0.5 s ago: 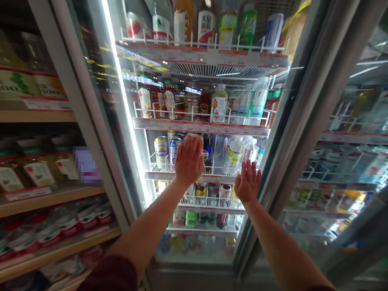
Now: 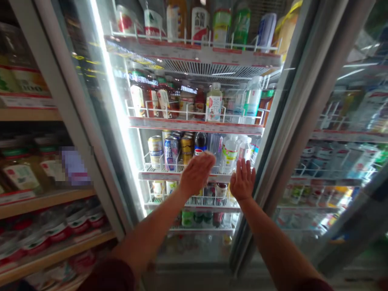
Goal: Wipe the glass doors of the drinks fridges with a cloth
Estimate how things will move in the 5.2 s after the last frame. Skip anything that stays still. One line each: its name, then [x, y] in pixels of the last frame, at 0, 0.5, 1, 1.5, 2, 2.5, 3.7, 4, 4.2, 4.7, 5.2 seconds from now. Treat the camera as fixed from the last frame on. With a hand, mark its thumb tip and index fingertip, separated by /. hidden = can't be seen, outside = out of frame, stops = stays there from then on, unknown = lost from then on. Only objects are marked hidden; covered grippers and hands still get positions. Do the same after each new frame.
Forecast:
small beige cloth: [206, 157] [196, 183] [204, 187] [187, 168] [182, 190] [188, 194] [203, 158] [183, 194] [207, 153] [207, 147] [207, 147]
left hand: [206, 171]/[214, 159] [196, 191]/[205, 183] [199, 196]/[209, 187] [194, 181]/[189, 164] [162, 187]/[157, 170] [154, 178]/[148, 165] stops
right hand: [234, 173]/[239, 162] [234, 174]/[239, 162] [234, 174]/[239, 162] [234, 175]/[240, 162] [190, 200]/[181, 188] [191, 199]/[179, 190] [204, 177]/[196, 164] [192, 197]/[178, 189] [205, 173]/[201, 159] [204, 170]/[199, 156] [204, 169]/[201, 154]

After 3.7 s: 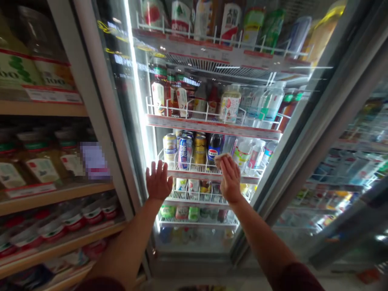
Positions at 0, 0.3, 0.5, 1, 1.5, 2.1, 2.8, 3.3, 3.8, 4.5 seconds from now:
small beige cloth: [222, 160] [201, 193] [227, 155] [228, 151] [229, 150] [196, 178] [209, 144] [216, 147] [238, 151] [244, 180]
right hand: [222, 178]/[217, 166] [209, 197]/[197, 189] [224, 175]/[223, 162] [224, 172]/[223, 159] [224, 171]/[224, 157] [207, 185]/[197, 177] [213, 165]/[206, 153] [219, 169]/[213, 157] [234, 171]/[235, 160] [245, 181]/[250, 171]

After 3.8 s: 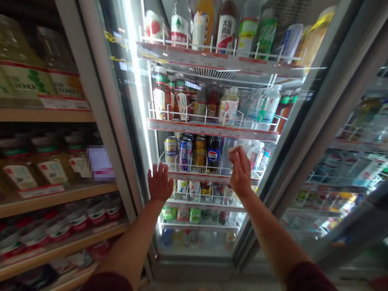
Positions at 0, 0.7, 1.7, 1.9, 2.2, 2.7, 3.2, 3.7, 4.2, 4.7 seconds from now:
small beige cloth: [235, 153] [243, 181] [196, 149] [206, 143] [211, 136] [213, 127] [230, 138] [245, 148] [257, 152] [233, 145]
left hand: [172, 178]/[166, 165] [171, 177]/[166, 166] [171, 178]/[167, 166] [174, 165]/[170, 153] [177, 146]/[173, 129] unknown
right hand: [233, 172]/[232, 161] [244, 182]/[248, 172] [208, 165]/[199, 152] [207, 164]/[202, 149] [215, 156]/[211, 140] [214, 153]/[211, 136] [229, 159]/[229, 145] [241, 165]/[244, 152] [251, 167]/[257, 155] [235, 162]/[234, 148]

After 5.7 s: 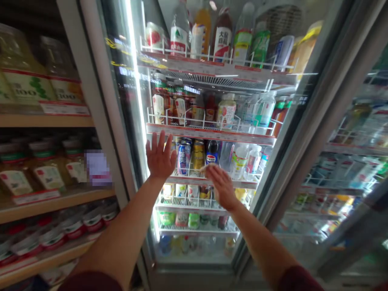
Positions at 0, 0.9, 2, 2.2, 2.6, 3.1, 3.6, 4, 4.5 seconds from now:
small beige cloth: [208, 171] [190, 122] [261, 134] [251, 158] [273, 146] [246, 163] [221, 164] [218, 145] [221, 131]
right hand: [220, 181]/[212, 171] [203, 136]/[193, 117] [257, 152]/[257, 140] [249, 172]/[250, 161] [261, 164]/[269, 151] [243, 180]/[242, 169] [224, 181]/[218, 169] [219, 165]/[215, 151] [221, 153]/[218, 137]

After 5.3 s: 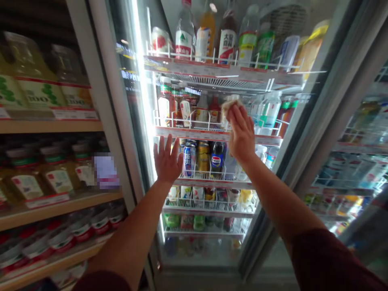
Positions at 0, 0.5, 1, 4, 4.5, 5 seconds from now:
small beige cloth: [231, 109] [238, 136] [234, 147] [181, 131] [178, 136] [195, 155]
left hand: [182, 154]/[178, 139] [183, 154]/[178, 138] [183, 154]/[178, 138] [201, 156]/[197, 137] [194, 159]/[193, 141] [199, 172]/[203, 159]
right hand: [232, 133]/[229, 114] [238, 155]/[235, 144] [236, 167]/[234, 156] unknown

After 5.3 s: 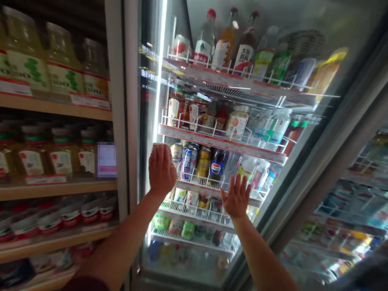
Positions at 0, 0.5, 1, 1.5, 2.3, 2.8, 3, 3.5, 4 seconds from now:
small beige cloth: [160, 150] [172, 164] [183, 157] [185, 164] [192, 173] [164, 170] [163, 171] [203, 175] [210, 160]
left hand: [179, 172]/[177, 156] [186, 183]/[181, 169] [195, 179]/[192, 163] [196, 183]/[194, 168] [194, 189]/[199, 177] [175, 184]/[172, 172] [175, 185]/[170, 172] [204, 190]/[210, 178] [213, 180]/[220, 166]

